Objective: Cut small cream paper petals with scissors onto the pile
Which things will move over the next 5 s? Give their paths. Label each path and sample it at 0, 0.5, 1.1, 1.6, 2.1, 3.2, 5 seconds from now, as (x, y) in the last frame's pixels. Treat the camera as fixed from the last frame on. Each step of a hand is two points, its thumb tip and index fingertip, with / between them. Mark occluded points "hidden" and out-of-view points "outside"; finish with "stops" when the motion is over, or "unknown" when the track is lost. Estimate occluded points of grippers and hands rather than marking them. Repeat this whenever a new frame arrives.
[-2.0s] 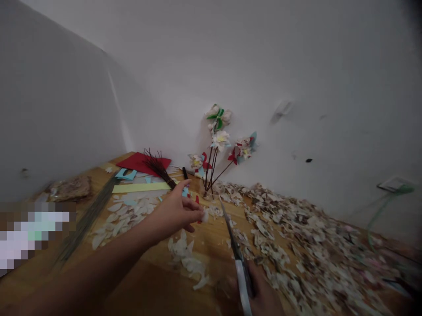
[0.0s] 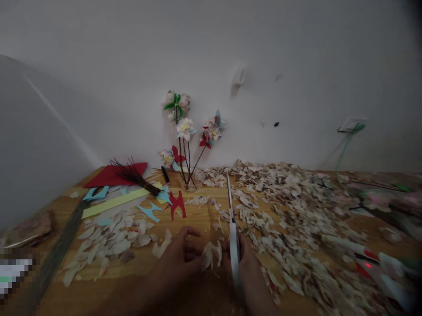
silver scissors: (233, 228) (227, 229) (234, 229) (233, 226) (237, 226) (237, 223) (305, 222)
ragged cream paper piece: (212, 255) (210, 258) (205, 263) (206, 254) (207, 253) (206, 251) hidden
left hand: (210, 257)/(200, 238) (208, 251)/(200, 237) (203, 268)/(200, 249) (205, 246)/(197, 233) (207, 251)/(200, 228) (207, 250)/(203, 229) unknown
right hand: (215, 248)/(224, 238) (214, 253)/(220, 239) (216, 251)/(220, 252) (215, 248)/(223, 248) (215, 247)/(223, 248) (222, 237)/(232, 240) (310, 232)/(308, 231)

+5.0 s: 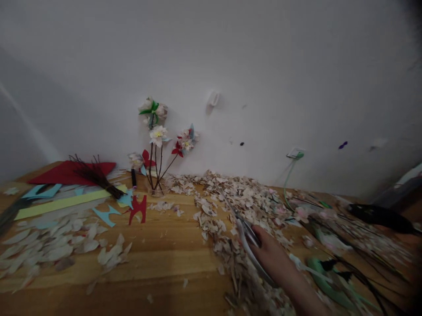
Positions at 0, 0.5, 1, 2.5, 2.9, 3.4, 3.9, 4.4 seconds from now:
silver scissors: (243, 230) (237, 231) (232, 232) (174, 227) (172, 229) (175, 234) stops

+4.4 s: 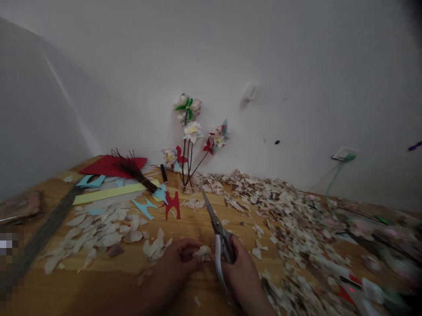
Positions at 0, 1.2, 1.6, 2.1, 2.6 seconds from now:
left hand: (208, 260)/(203, 249) (207, 252)/(208, 255) stops
right hand: (217, 255)/(218, 242) (215, 257)/(218, 251) (216, 258)/(220, 254) (213, 257)/(217, 252) (214, 256)/(216, 244)

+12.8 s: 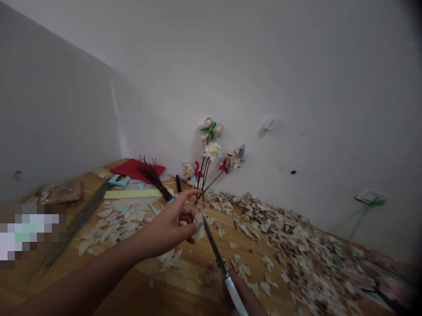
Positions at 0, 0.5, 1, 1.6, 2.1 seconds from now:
silver scissors: hidden hidden (243, 256) (233, 258) (251, 257)
small cream paper petal: (198, 226) (199, 227) (216, 292) (215, 299) (217, 274)
left hand: (204, 224)/(201, 194) (203, 226)/(203, 196) (214, 299)/(224, 250) (214, 313)/(225, 262) (218, 278)/(218, 252)

